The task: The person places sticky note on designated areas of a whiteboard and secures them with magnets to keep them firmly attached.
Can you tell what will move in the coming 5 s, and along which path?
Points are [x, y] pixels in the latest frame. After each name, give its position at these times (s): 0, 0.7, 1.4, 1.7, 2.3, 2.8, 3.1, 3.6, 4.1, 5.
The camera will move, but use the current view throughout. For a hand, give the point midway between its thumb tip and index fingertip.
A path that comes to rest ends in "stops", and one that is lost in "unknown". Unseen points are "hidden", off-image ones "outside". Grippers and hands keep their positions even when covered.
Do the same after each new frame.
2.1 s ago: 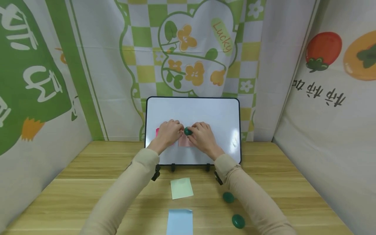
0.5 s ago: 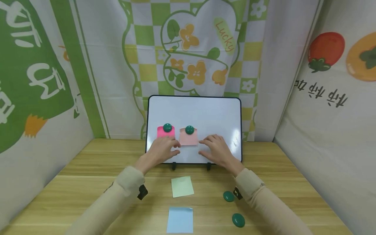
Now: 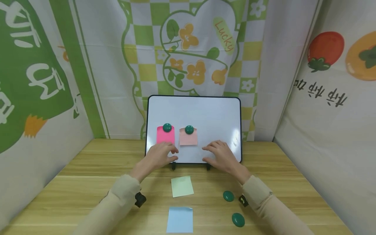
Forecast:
left hand: [173, 155] [171, 162] [170, 167] [170, 168] [170, 170] [171, 171] [171, 173] [170, 175] [168, 179] [170, 178]
right hand: [198, 153] [203, 161] [208, 169] [210, 171] [211, 178] [213, 183] [215, 187] [218, 192] [220, 194] [216, 190]

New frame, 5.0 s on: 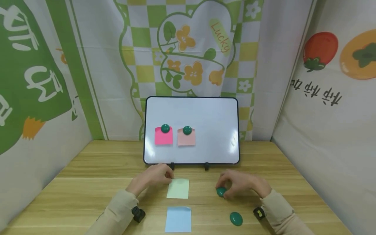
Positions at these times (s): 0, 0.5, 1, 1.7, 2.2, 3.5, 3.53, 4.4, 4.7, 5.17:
light green sticky note: [178, 189] [182, 184] [183, 176] [196, 162] [201, 152] [206, 140] [206, 140] [207, 139] stops
round green magnet: [222, 191] [220, 188] [219, 183] [220, 178] [221, 176] [220, 175] [220, 175] [221, 175] [220, 172] [218, 158]
left hand: [168, 179] [170, 174] [174, 165] [184, 153] [189, 144] [196, 133] [196, 132] [197, 130] stops
right hand: [214, 190] [213, 186] [211, 182] [213, 177] [214, 176] [213, 175] [213, 175] [214, 175] [213, 172] [211, 157]

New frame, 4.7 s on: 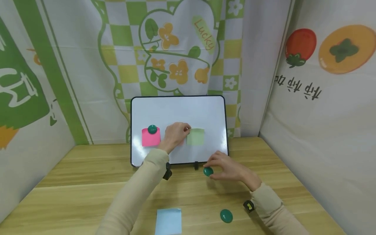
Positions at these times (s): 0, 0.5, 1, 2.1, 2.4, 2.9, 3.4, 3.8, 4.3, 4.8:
round green magnet: [208, 171] [206, 157] [201, 145] [196, 131] stops
left hand: [185, 129] [185, 129] [184, 129] [184, 129] [184, 129] [184, 128] [184, 127] [184, 128] [181, 131] [175, 140]
right hand: [201, 171] [199, 156] [195, 145] [191, 131] [190, 130] [189, 130] [190, 130] [190, 130] [191, 131] [194, 140]

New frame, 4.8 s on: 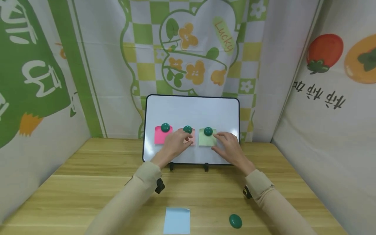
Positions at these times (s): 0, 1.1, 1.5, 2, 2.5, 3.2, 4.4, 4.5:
left hand: [188, 139] [179, 164] [178, 173] [179, 187] [177, 201] [169, 211] stops
right hand: [207, 141] [212, 165] [212, 176] [218, 193] [221, 205] [226, 216] stops

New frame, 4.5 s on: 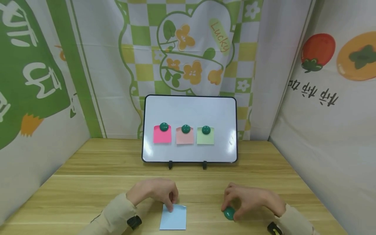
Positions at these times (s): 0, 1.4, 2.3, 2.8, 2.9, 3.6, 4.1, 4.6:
light blue sticky note: [173, 217] [181, 207] [194, 189] [204, 174] [205, 172] [213, 157] [220, 149] [224, 143]
round green magnet: [230, 213] [225, 206] [225, 194] [225, 191] [225, 190] [226, 178] [226, 174] [225, 167]
left hand: [167, 205] [173, 195] [186, 178] [194, 164] [195, 162] [204, 148] [211, 141] [215, 135]
right hand: [222, 212] [219, 205] [218, 193] [218, 190] [219, 189] [219, 177] [219, 174] [218, 166]

